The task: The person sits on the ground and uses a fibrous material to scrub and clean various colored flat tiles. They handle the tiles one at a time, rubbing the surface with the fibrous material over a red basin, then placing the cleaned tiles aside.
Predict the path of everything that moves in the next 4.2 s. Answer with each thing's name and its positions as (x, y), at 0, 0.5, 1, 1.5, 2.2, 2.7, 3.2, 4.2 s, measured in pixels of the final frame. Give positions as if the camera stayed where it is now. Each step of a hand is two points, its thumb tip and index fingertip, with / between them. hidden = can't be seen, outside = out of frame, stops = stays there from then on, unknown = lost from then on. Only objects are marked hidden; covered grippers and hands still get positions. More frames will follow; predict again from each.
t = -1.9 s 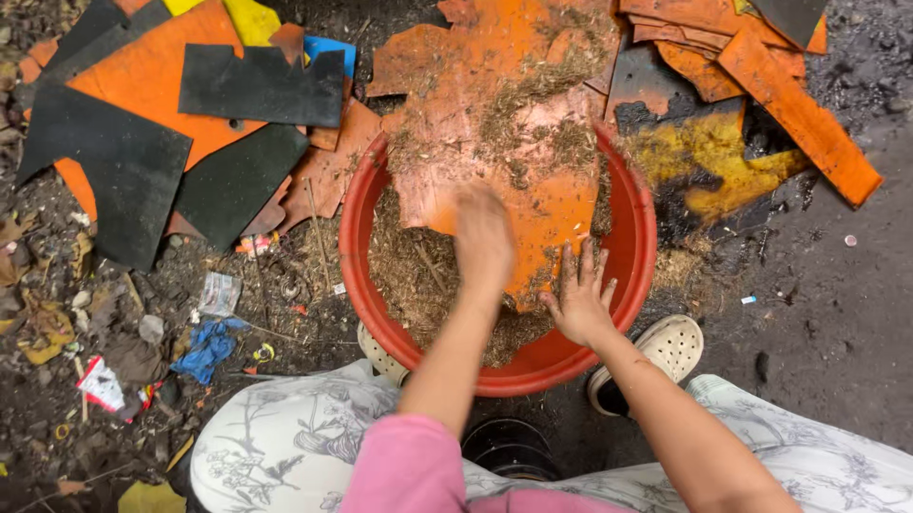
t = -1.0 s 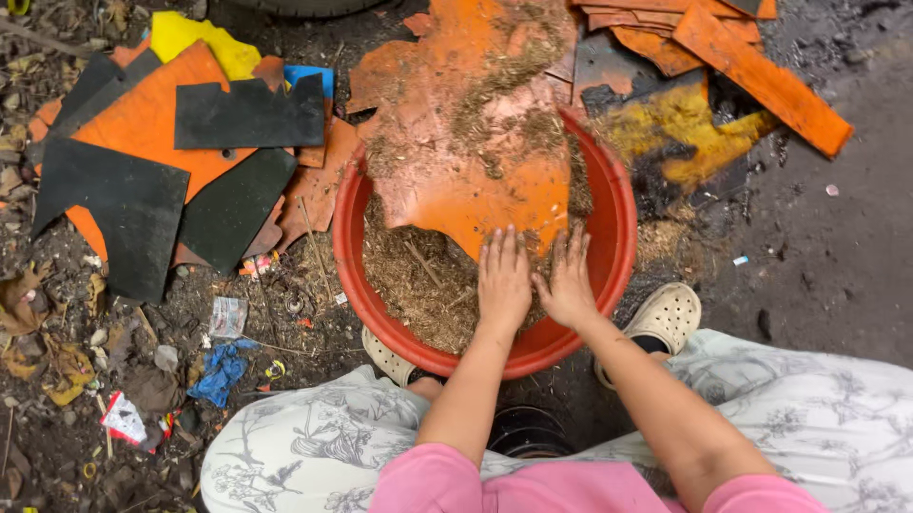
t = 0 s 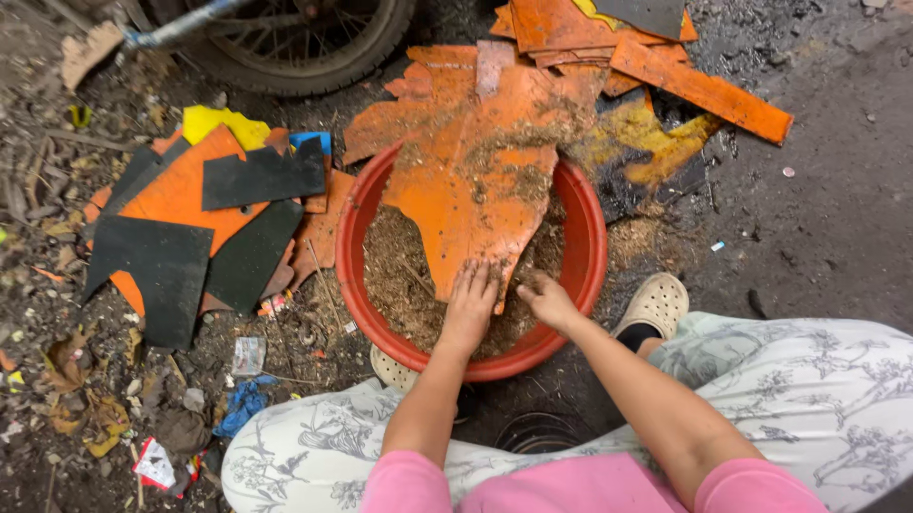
large jagged orange tile: (478, 178) (481, 182) (475, 188) (482, 181) (486, 191) (502, 181) (460, 139) (494, 215)
left hand: (481, 297)/(490, 276) (480, 341)/(479, 300) (484, 292)/(473, 272) (482, 292)/(473, 267) (492, 332)/(473, 279) (446, 302)/(450, 271) (395, 244)/(391, 206) (453, 308)/(433, 290)
right hand: (519, 280)/(526, 269) (544, 185)/(551, 169) (489, 160)/(505, 130) (472, 181)/(474, 154) (539, 228)/(570, 210) (532, 196)/(535, 190) (484, 60)/(484, 79) (496, 347)/(505, 328)

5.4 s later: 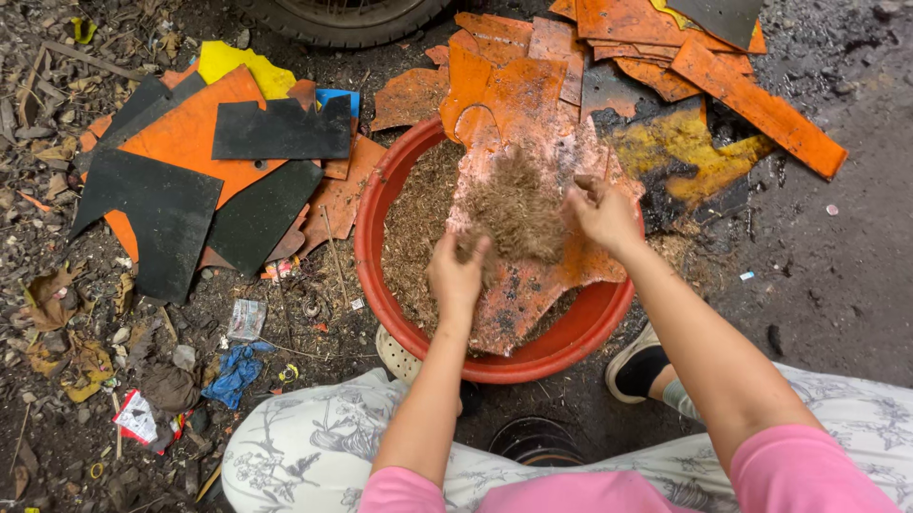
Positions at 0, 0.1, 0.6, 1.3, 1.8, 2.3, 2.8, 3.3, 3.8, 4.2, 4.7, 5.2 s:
large jagged orange tile: (531, 200) (535, 202) (529, 185) (533, 195) (535, 207) (535, 208) (527, 187) (533, 192) (528, 184) (528, 188) (530, 190) (532, 167)
handful of brown fibrous sawdust: (516, 211) (517, 207) (478, 160) (509, 150) (549, 261) (558, 256) (565, 221) (558, 225) (560, 222) (558, 219) (558, 224) (563, 203)
left hand: (492, 240)/(468, 238) (518, 253)/(472, 229) (525, 282)/(484, 234) (523, 294)/(491, 251) (523, 296)/(488, 253) (519, 298)/(487, 254) (522, 285)/(483, 238) (493, 205)/(472, 183) (491, 224)/(474, 202) (474, 210)/(454, 191) (498, 210)/(488, 181) (503, 266)/(492, 236)
right hand: (566, 190)/(573, 178) (541, 213)/(555, 172) (461, 182)/(459, 158) (487, 173)/(478, 157) (529, 247)/(514, 219) (537, 248)/(530, 225) (546, 221)/(549, 192) (544, 221)/(547, 191) (543, 217)/(546, 186) (540, 213)/(543, 183) (539, 223)/(542, 190) (545, 218)/(549, 185)

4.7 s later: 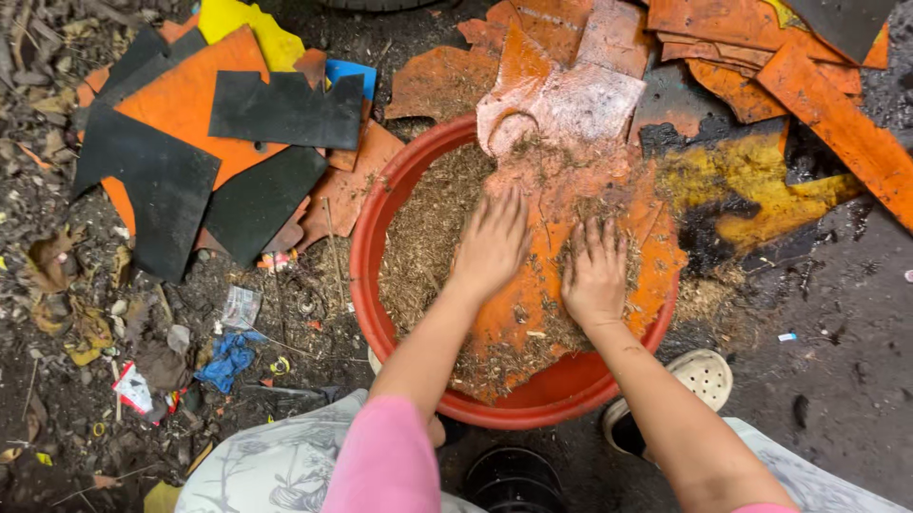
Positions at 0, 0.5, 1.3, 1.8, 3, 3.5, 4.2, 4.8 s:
large jagged orange tile: (568, 217) (575, 194) (561, 228) (560, 230) (587, 221) (606, 214) (591, 231) (592, 206)
handful of brown fibrous sawdust: (593, 264) (604, 242) (596, 261) (595, 272) (553, 276) (607, 293) (598, 291) (587, 272)
left hand: (526, 239)/(520, 202) (520, 306)/(514, 270) (522, 241)/(530, 199) (521, 270)/(513, 234) (479, 233)/(464, 207) (491, 213)/(485, 188) (504, 290)/(490, 256) (472, 292)/(449, 261)
right hand: (572, 258)/(581, 222) (579, 255)/(591, 218) (576, 258)/(586, 222) (576, 258)/(585, 223) (548, 266)/(529, 246) (550, 328)/(559, 266) (575, 280)/(582, 246) (567, 266)/(572, 231)

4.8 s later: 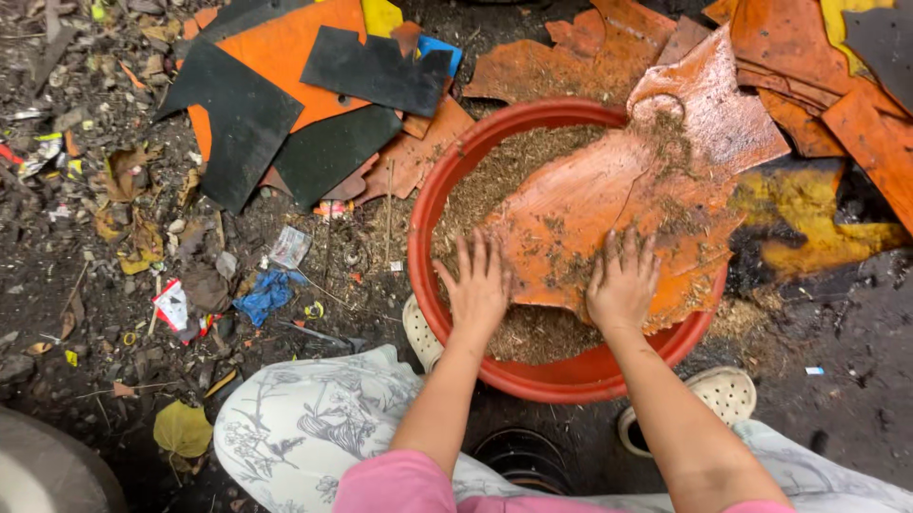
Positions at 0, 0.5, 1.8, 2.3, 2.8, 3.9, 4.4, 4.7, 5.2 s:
large jagged orange tile: (635, 200) (633, 192) (644, 194) (642, 202) (649, 205) (641, 221) (651, 209) (644, 210) (636, 203)
handful of brown fibrous sawdust: (616, 264) (610, 255) (612, 266) (613, 268) (616, 272) (611, 282) (616, 273) stops
left hand: (504, 264)/(488, 231) (472, 208)/(451, 183) (525, 248)/(518, 208) (545, 276)/(535, 234) (557, 222)/(538, 186) (567, 184)/(553, 146) (497, 236)/(488, 203) (511, 271)/(497, 238) (524, 250)/(503, 215)
right hand: (597, 256)/(609, 223) (590, 253)/(606, 221) (593, 263)/(614, 233) (593, 267)/(613, 235) (591, 271)/(613, 239) (589, 277)/(611, 244) stops

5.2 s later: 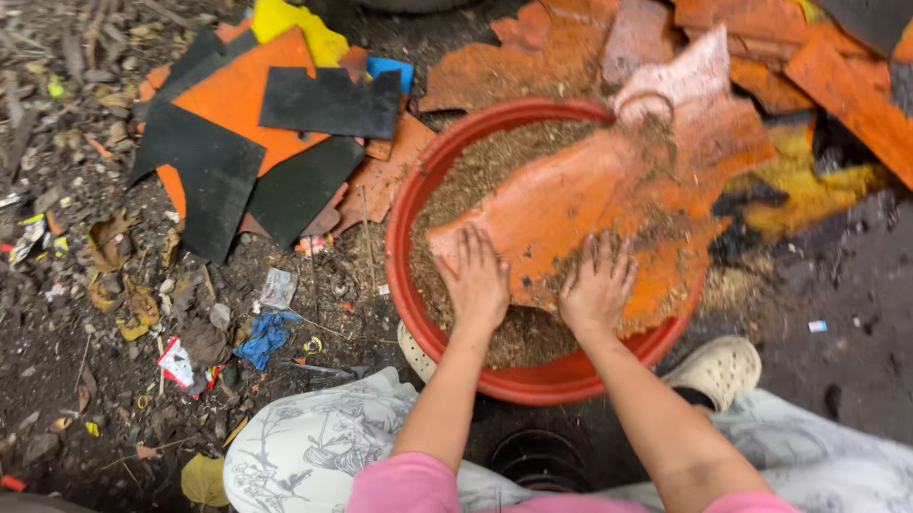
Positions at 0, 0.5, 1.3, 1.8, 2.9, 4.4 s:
large jagged orange tile: (606, 197) (600, 219) (603, 222) (615, 204) stops
handful of brown fibrous sawdust: (599, 268) (616, 276) (642, 267) (642, 267) (640, 248) (658, 248)
left hand: (505, 261)/(479, 230) (525, 271)/(509, 236) (524, 256)/(512, 218) (598, 312)/(562, 239) (578, 331)/(553, 245) (578, 313)/(559, 220)
right hand: (576, 278)/(592, 241) (578, 283)/(581, 244) (685, 243)/(742, 225) (670, 248)/(729, 217) (619, 270)/(625, 236) (703, 244)/(733, 245)

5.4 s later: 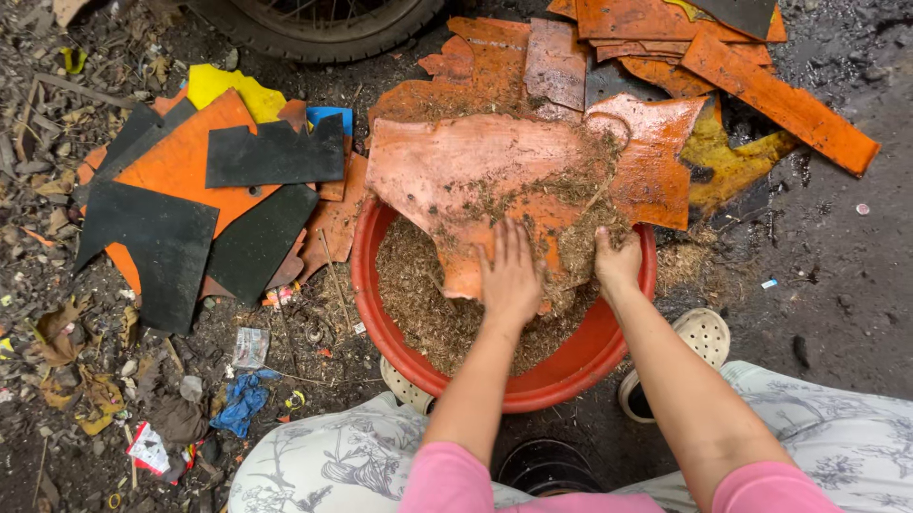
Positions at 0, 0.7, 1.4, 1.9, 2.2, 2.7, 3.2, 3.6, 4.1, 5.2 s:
large jagged orange tile: (528, 185) (518, 173) (530, 193) (445, 219) (437, 220) (450, 185) (482, 163) (484, 184) (487, 165) (490, 147)
handful of brown fibrous sawdust: (578, 235) (543, 203) (594, 221) (512, 247) (498, 246) (495, 233) (474, 248) (488, 271) (504, 251) (486, 241)
left hand: (540, 254)/(515, 219) (527, 275)/(470, 214) (526, 265)/(479, 201) (522, 266)/(497, 225) (515, 259)/(504, 225) (532, 247)/(529, 218) (495, 246)/(476, 216) (498, 293)/(485, 252) (508, 296)/(513, 255) (475, 263)/(469, 238)
right hand: (597, 227)/(618, 232) (498, 219)/(516, 178) (691, 187)/(699, 187) (556, 283)/(563, 284) (614, 195)/(626, 183) (583, 267)/(602, 253) (569, 293)/(576, 291) (576, 280)/(598, 275) (568, 273)/(586, 270) (488, 273)/(483, 248)

